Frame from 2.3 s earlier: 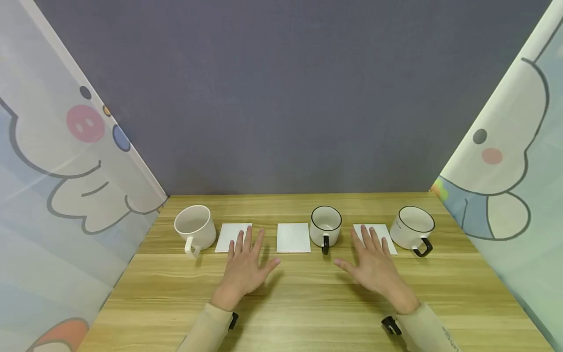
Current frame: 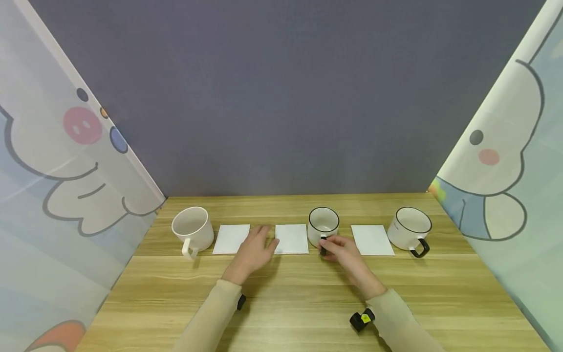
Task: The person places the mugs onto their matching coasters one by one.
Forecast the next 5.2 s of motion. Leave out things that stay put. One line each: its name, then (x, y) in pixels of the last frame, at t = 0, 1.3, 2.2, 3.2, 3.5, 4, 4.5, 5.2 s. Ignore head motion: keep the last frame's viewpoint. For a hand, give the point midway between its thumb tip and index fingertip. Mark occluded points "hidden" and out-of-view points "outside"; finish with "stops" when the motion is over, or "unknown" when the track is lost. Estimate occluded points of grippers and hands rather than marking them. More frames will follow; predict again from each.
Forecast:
small white mug with black rim and handle: (323, 228) (323, 227) (323, 226) (320, 222) (315, 221) (306, 221) (301, 221) (294, 222)
left hand: (273, 236) (278, 248) stops
right hand: (321, 248) (321, 248) (320, 247) (316, 243) (312, 242) (302, 240) (296, 239) (289, 240)

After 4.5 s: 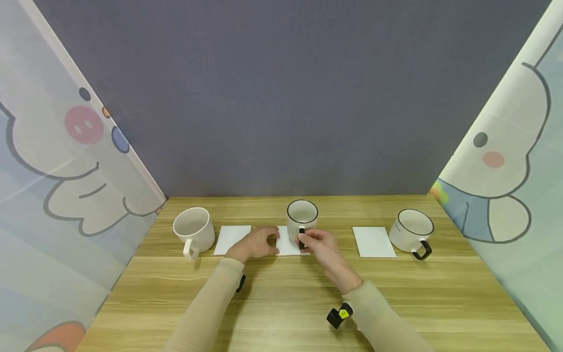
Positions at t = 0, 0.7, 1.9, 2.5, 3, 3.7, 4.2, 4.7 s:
small white mug with black rim and handle: (303, 222) (296, 223) (293, 227) stops
right hand: (298, 241) (291, 241) (286, 248) (292, 248) (308, 239) (336, 233) (354, 231) (379, 232)

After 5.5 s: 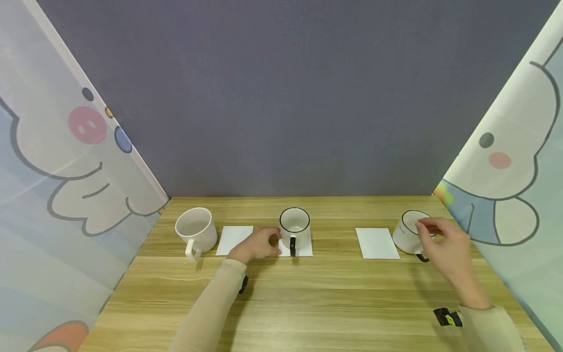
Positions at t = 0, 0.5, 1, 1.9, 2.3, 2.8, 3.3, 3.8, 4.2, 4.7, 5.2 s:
left hand: (280, 251) (280, 250) (280, 250) (281, 250) (279, 246) (276, 229) (288, 219) (311, 217) (330, 214) (345, 216) (356, 228)
right hand: (427, 229) (442, 231) (445, 243) (429, 251) stops

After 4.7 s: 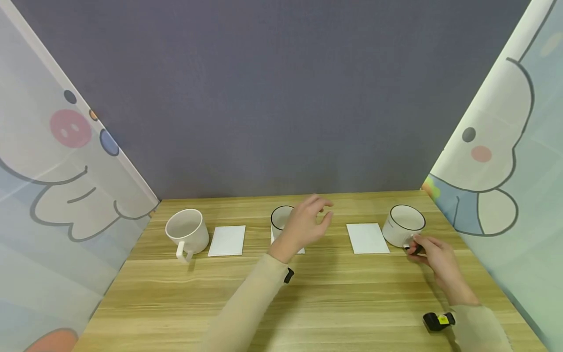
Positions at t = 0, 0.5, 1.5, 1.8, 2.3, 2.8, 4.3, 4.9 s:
wide white mug with black rim and handle: (404, 227) (404, 227) (404, 227) (404, 227) (404, 226) (403, 226) (393, 215) (381, 219)
left hand: (335, 212) (346, 224) (358, 239) (359, 243) (356, 250) stops
right hand: (417, 243) (417, 243) (417, 243) (417, 243) (417, 244) (416, 242) (405, 233) (391, 236)

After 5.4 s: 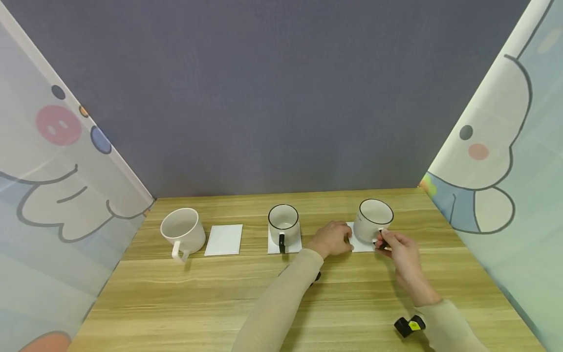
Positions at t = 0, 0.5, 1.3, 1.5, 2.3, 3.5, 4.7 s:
left hand: (355, 248) (355, 247) (354, 249) (352, 250) (354, 238) (324, 205) (260, 199)

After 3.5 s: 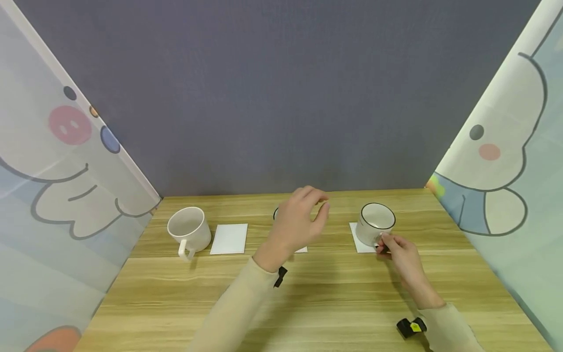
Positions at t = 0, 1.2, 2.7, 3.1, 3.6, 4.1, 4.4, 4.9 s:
left hand: (329, 205) (265, 198) (203, 215) (193, 224) (176, 234) (169, 246) (174, 249) (177, 247)

